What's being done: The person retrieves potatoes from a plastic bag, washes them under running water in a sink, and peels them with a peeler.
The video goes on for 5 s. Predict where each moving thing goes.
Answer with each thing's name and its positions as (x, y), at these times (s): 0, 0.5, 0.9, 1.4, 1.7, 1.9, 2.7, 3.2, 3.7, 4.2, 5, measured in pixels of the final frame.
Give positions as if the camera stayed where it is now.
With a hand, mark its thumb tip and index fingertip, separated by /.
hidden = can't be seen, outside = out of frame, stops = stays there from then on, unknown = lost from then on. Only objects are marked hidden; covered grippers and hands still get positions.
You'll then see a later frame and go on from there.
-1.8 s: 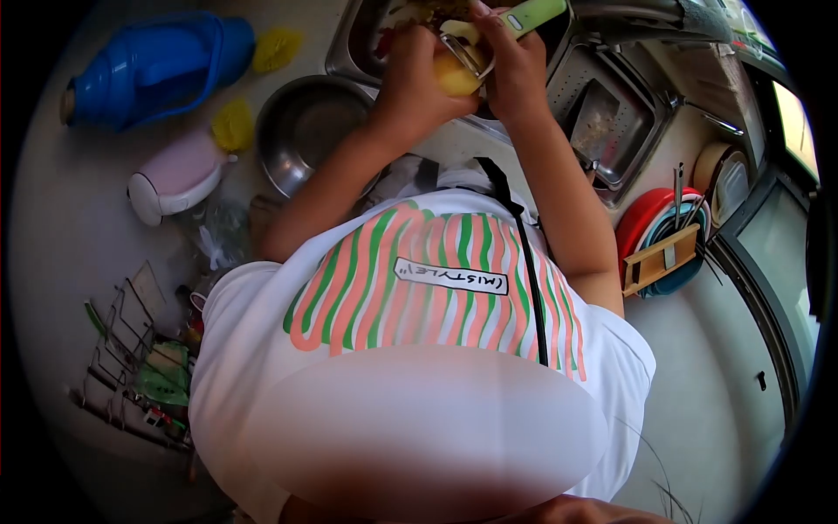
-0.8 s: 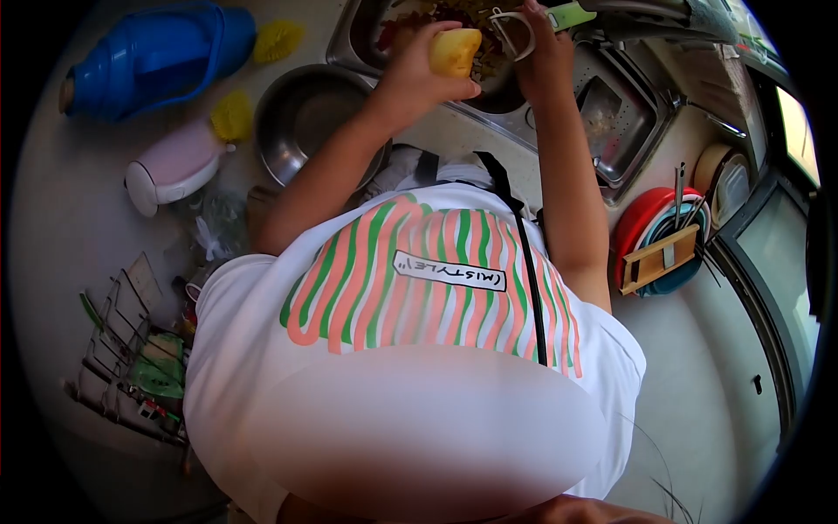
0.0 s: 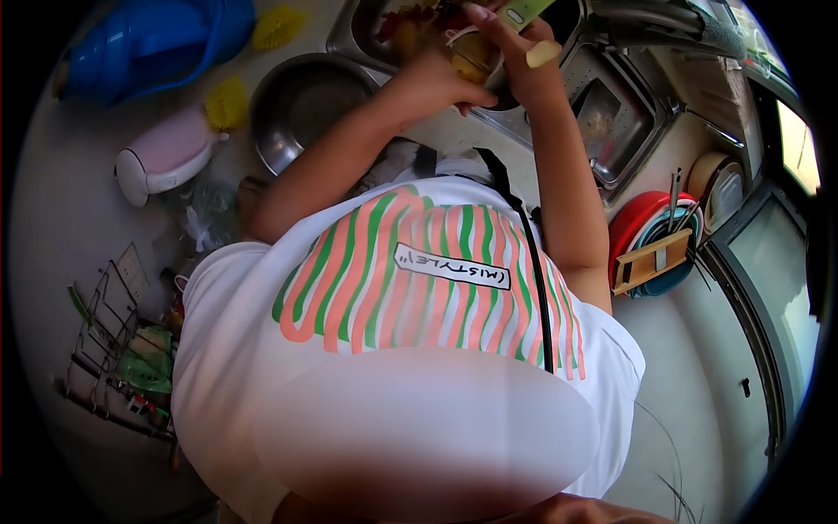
green-handled peeler: (504, 24) (530, 10) (488, 21) (496, 22) (523, 16) (514, 20) (545, 8) (506, 24) (523, 28) (530, 21) (546, 8)
left hand: (493, 100)/(491, 66) (490, 82)/(479, 47) (483, 80)/(470, 32) (481, 88)/(468, 44) (482, 79)/(474, 37) (489, 92)/(483, 54) (483, 91)/(477, 55) (493, 100)/(486, 57) (497, 88)/(488, 23) (489, 105)/(477, 44) (479, 87)/(483, 34)
right hand: (484, 7)/(485, 16) outside (462, 7)/(456, 13) (486, 3)/(486, 14) outside/(497, 2) (491, 5)/(495, 16) (513, 0)/(506, 3) outside/(495, 15) (509, 7)/(508, 21) (507, 1)/(512, 21) outside/(532, 0)

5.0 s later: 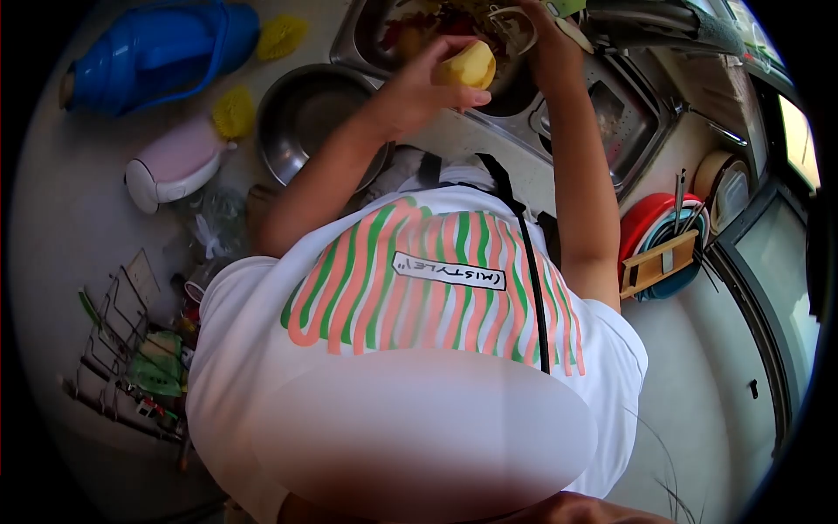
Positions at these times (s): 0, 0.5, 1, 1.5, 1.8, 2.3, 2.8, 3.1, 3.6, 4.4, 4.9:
green-handled peeler: (542, 13) (530, 21) (510, 21) (531, 5) (509, 33) (545, 21) (531, 18) (530, 20) (530, 22) (537, 19) (502, 16)
left hand: (478, 96)/(481, 42) (500, 90)/(466, 36) (501, 112)/(488, 57) (489, 111)/(486, 49) (484, 110)/(475, 52) (469, 56)/(459, 39) (473, 81)/(474, 44) (479, 80)/(461, 44) (485, 110)/(485, 69) (482, 90)/(478, 60) (484, 95)/(479, 76)
right hand: outside/(529, 6) (521, 3)/outside outside outside/(503, 10) (492, 9)/(498, 19) (528, 4)/(529, 2) (512, 21)/(509, 17) (520, 2)/(511, 7) (510, 11)/(506, 14) (518, 10)/(521, 18) (491, 3)/(482, 8)

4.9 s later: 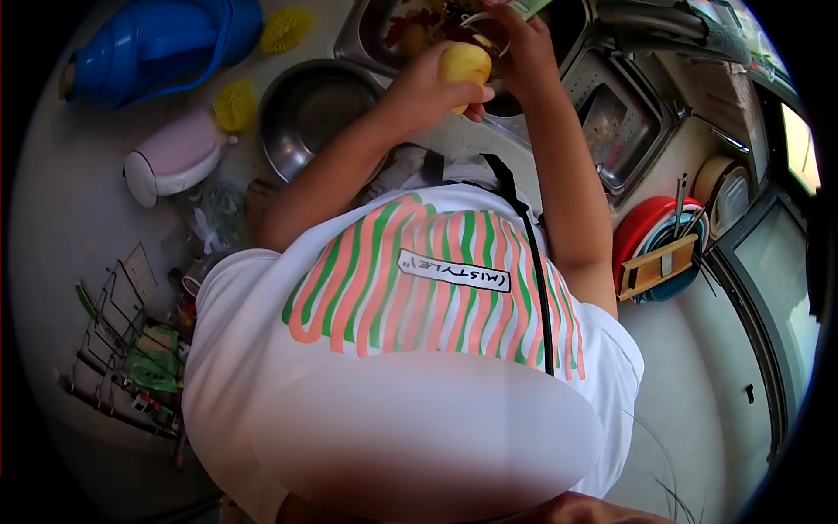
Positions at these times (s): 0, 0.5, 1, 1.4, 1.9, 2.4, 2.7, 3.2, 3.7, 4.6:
green-handled peeler: (511, 16) (520, 15) (551, 12) (508, 18) (552, 20) (516, 16) (504, 24) (512, 27) (511, 39) (554, 15)
left hand: (491, 94)/(487, 75) (494, 98)/(487, 60) (497, 102)/(487, 68) (488, 88)/(484, 54) (483, 94)/(478, 46) (493, 97)/(479, 64) (486, 97)/(473, 60) (495, 98)/(488, 72) stops
right hand: (500, 3)/(491, 7) outside/(502, 5) outside/(523, 10) outside/(483, 6) (539, 2)/(537, 8) outside/(499, 7) outside/(491, 9) (503, 1)/(500, 7) (505, 14)/(503, 16) outside

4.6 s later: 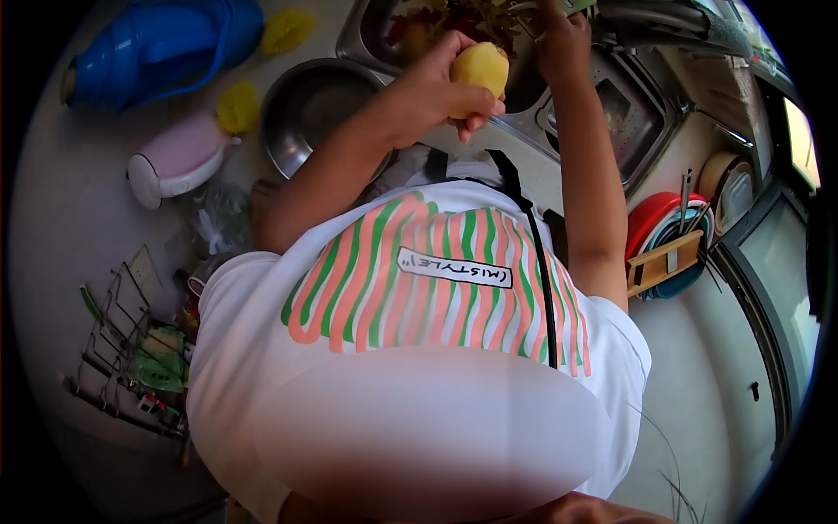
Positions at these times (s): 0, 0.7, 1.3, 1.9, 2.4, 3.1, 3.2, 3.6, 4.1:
yellow peeled potato: (479, 73) (474, 57) (480, 67) (473, 65) (481, 67) (474, 54) (482, 61) (473, 53) (474, 59)
green-handled peeler: (555, 10) (524, 29) (539, 14) (514, 26) (558, 26) (560, 27) (522, 30) (524, 21) (564, 23)
left hand: (501, 101)/(493, 68) (495, 90)/(484, 56) (501, 99)/(494, 80) (486, 88)/(473, 48) (502, 95)/(488, 50) (487, 79)/(471, 44) (490, 80)/(473, 46) (483, 76)/(461, 34) (483, 81)/(463, 34)
right hand: outside (520, 5)/(510, 10) outside/(518, 3) outside/(510, 2) (542, 3)/(540, 7) (542, 5)/(538, 9) (516, 8)/(511, 12) (509, 2)/(505, 10) outside/(537, 3)

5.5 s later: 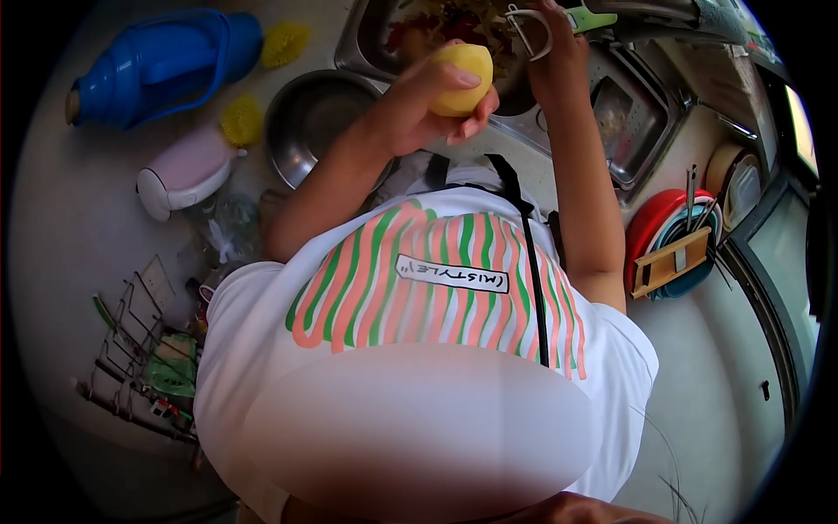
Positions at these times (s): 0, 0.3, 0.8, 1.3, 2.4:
yellow peeled potato: (461, 79) (467, 71) (510, 25) (545, 14) (510, 4)
green-handled peeler: (560, 24) (531, 24) (628, 40) (627, 50) (615, 34)
left hand: (472, 76)/(488, 85) (478, 69)/(490, 83) outside/(532, 13) outside/(564, 3) outside
right hand: outside/(537, 3) (518, 0)/(517, 12) (605, 25)/(610, 25) (607, 37)/(605, 35) (599, 16)/(604, 13)

